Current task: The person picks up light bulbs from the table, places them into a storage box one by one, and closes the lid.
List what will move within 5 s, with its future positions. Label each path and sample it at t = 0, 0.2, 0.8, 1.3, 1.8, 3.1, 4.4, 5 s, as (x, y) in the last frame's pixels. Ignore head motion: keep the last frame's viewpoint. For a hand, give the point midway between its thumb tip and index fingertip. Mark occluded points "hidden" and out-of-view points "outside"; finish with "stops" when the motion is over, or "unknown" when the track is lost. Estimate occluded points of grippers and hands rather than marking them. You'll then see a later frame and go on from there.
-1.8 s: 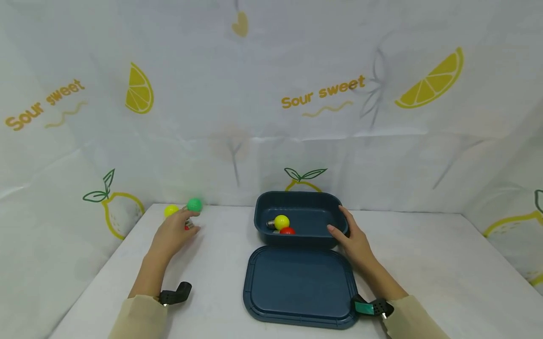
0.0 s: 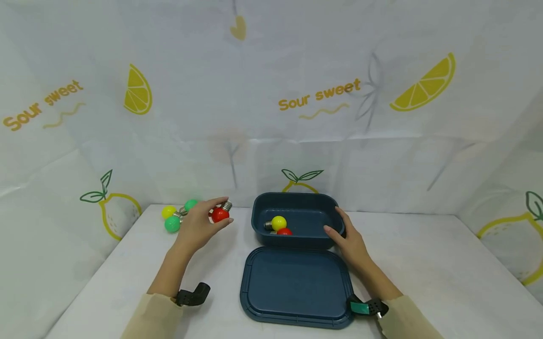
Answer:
red light bulb: (221, 214) (231, 207) (257, 191) (259, 195) (266, 207) (268, 212) stops
left hand: (235, 210) (245, 204) (269, 186) (272, 191) (280, 204) (281, 211) stops

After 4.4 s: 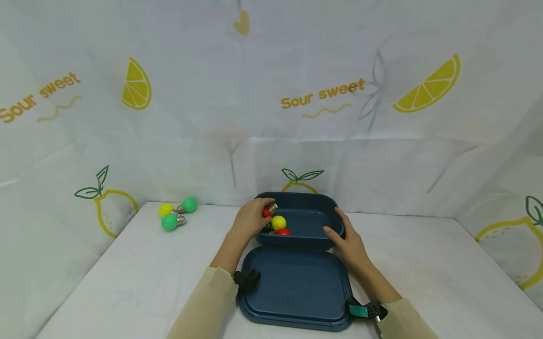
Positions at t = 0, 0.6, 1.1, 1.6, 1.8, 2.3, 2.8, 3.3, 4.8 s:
left hand: (280, 211) (280, 212) (280, 211) (280, 211) (281, 211) (274, 207) (244, 208) (204, 208) (194, 227)

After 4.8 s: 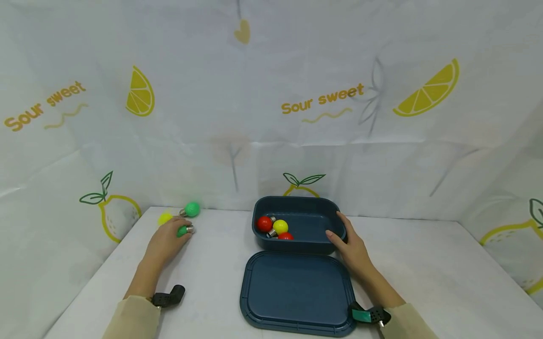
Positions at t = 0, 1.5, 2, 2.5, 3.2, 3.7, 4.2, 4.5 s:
green light bulb: (183, 231) (245, 205) (271, 199) (275, 207) (286, 215) stops
left hand: (196, 231) (262, 200) (288, 195) (291, 204) (300, 213) stops

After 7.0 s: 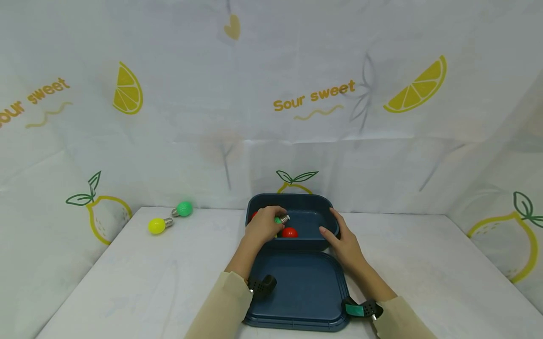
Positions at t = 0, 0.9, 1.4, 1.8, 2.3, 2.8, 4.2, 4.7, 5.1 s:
left hand: (292, 219) (294, 214) (308, 210) (276, 214) (246, 213) (225, 216) (199, 225) (203, 230) (192, 222)

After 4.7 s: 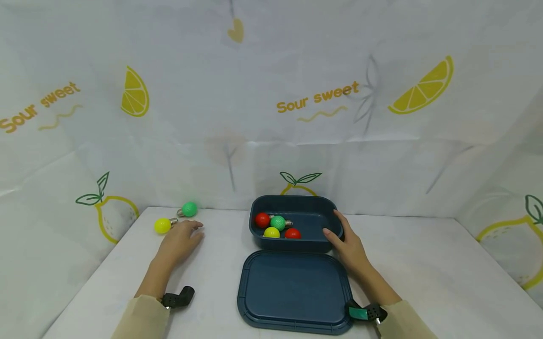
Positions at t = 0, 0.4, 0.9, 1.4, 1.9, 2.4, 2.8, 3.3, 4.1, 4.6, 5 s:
yellow light bulb: (164, 225) (164, 225) (169, 225) (171, 229) (172, 227) (172, 226) (176, 228) stops
left hand: (207, 231) (196, 223) (179, 221) (181, 227) (184, 224) stops

